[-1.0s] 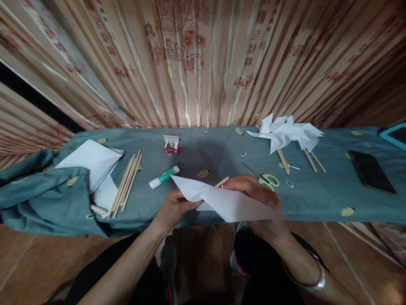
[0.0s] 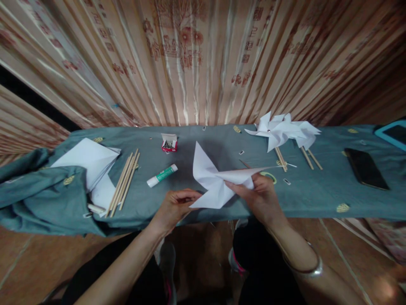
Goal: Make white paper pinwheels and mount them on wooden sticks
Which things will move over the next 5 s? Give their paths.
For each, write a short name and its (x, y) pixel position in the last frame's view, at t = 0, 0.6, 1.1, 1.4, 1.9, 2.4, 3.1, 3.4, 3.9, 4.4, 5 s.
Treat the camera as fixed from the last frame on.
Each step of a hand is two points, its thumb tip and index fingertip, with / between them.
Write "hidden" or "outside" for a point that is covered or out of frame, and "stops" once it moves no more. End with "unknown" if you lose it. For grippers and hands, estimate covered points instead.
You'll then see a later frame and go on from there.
white paper pinwheel: (217, 180) (213, 185) (205, 194) (205, 200) stops
wooden stick: (209, 203) (193, 230) (200, 245) (205, 252) (205, 250) (206, 247) (209, 245) (210, 243) stops
left hand: (204, 205)/(204, 200) (207, 220)/(203, 212) (208, 239)/(203, 229) (211, 243)/(207, 233) (212, 241)/(207, 232) (211, 236)/(214, 235) (213, 240)/(220, 239) (214, 237)/(221, 238) stops
right hand: (226, 184)/(225, 180) (217, 185)/(215, 180) (206, 195)/(208, 192) (207, 200)/(211, 198) (204, 200)/(209, 195) (205, 201)/(203, 194) (203, 202)/(205, 193) (204, 200)/(207, 193) (203, 201)/(207, 194) (202, 201)/(203, 193) (201, 199)/(208, 196)

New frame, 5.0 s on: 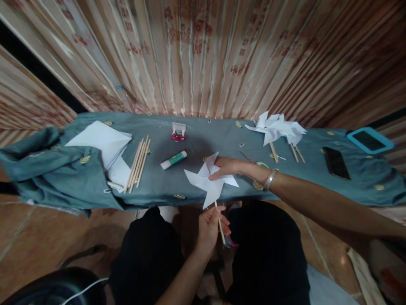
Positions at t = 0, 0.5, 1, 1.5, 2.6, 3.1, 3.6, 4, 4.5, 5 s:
white paper pinwheel: (209, 180) (213, 173) (215, 168) (220, 161) (237, 104) (220, 113) (217, 118) (226, 115) (223, 117) (236, 136)
wooden stick: (218, 212) (219, 206) (222, 202) (228, 196) (236, 148) (222, 151) (220, 153) (225, 150) (223, 150) (230, 166)
left hand: (222, 205)/(226, 209) (226, 201)/(228, 205) (229, 196)/(231, 201) (236, 191)/(237, 194) (249, 145)/(245, 149) (224, 148)/(228, 148) (225, 150)/(227, 152) (232, 154)/(230, 155) (229, 157)/(226, 154) (234, 174)/(231, 171)
right hand: (209, 180)/(213, 178) (213, 167)/(217, 173) (227, 156)/(223, 164) (235, 150)/(228, 156) unknown

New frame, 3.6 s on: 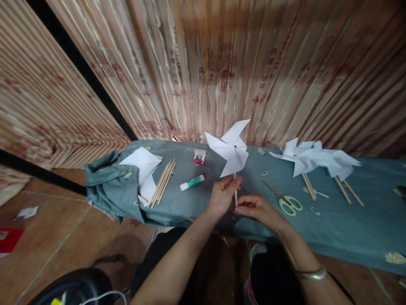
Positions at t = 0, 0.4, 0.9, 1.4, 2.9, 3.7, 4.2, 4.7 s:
white paper pinwheel: (233, 147) (242, 145) (239, 146) (254, 165) (242, 164) stops
wooden stick: (235, 181) (241, 179) (239, 178) (247, 196) (236, 196) (231, 192) stops
left hand: (240, 179)/(244, 180) (246, 184)/(246, 184) (245, 187)/(242, 183) (251, 206)/(248, 202) (238, 205)/(237, 201) (232, 201)/(232, 198) stops
right hand: (234, 210)/(235, 212) (238, 208)/(237, 209) (242, 203)/(240, 204) (286, 164)/(273, 163) (277, 156)/(251, 158) (275, 163)/(255, 172) (272, 165)/(253, 174) (272, 165)/(255, 176)

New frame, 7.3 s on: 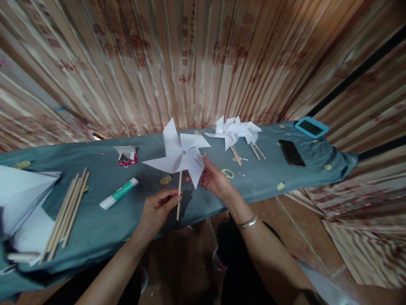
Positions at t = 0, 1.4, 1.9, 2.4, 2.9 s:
white paper pinwheel: (183, 153) (180, 153) (181, 155) (181, 160) (183, 162)
right hand: (203, 155)/(190, 166) (195, 164)/(191, 172) (192, 168)/(187, 177) (191, 171)/(185, 179) (215, 153)/(213, 159)

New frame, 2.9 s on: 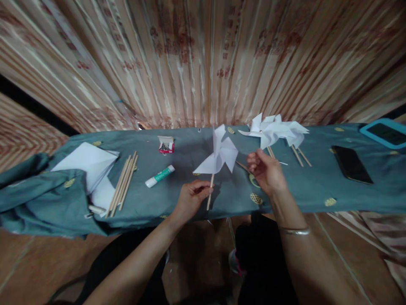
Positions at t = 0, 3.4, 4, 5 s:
white paper pinwheel: (218, 154) (238, 151) (231, 155) (226, 157)
wooden stick: (212, 181) (226, 186) (225, 185) (219, 189)
left hand: (214, 190)/(213, 187) (225, 197)/(229, 193) (224, 194)/(227, 195) (219, 198)/(222, 198)
right hand: (254, 149)/(251, 155) (256, 152)/(245, 148) (258, 149)/(242, 154) (251, 154)/(236, 159)

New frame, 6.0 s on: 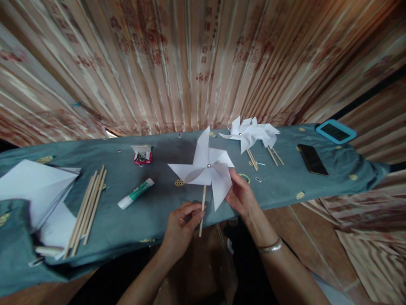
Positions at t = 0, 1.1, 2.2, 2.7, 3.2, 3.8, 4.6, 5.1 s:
wooden stick: (204, 201) (203, 210) (203, 200) (203, 199) (202, 198) (203, 198) (202, 197) (202, 206)
right hand: (228, 170)/(222, 169) (226, 173)/(218, 169) (218, 180)/(214, 179) (218, 180)/(214, 181) (217, 182)/(212, 188) (228, 168)/(225, 166) (221, 174)/(218, 176) (219, 178)/(215, 178)

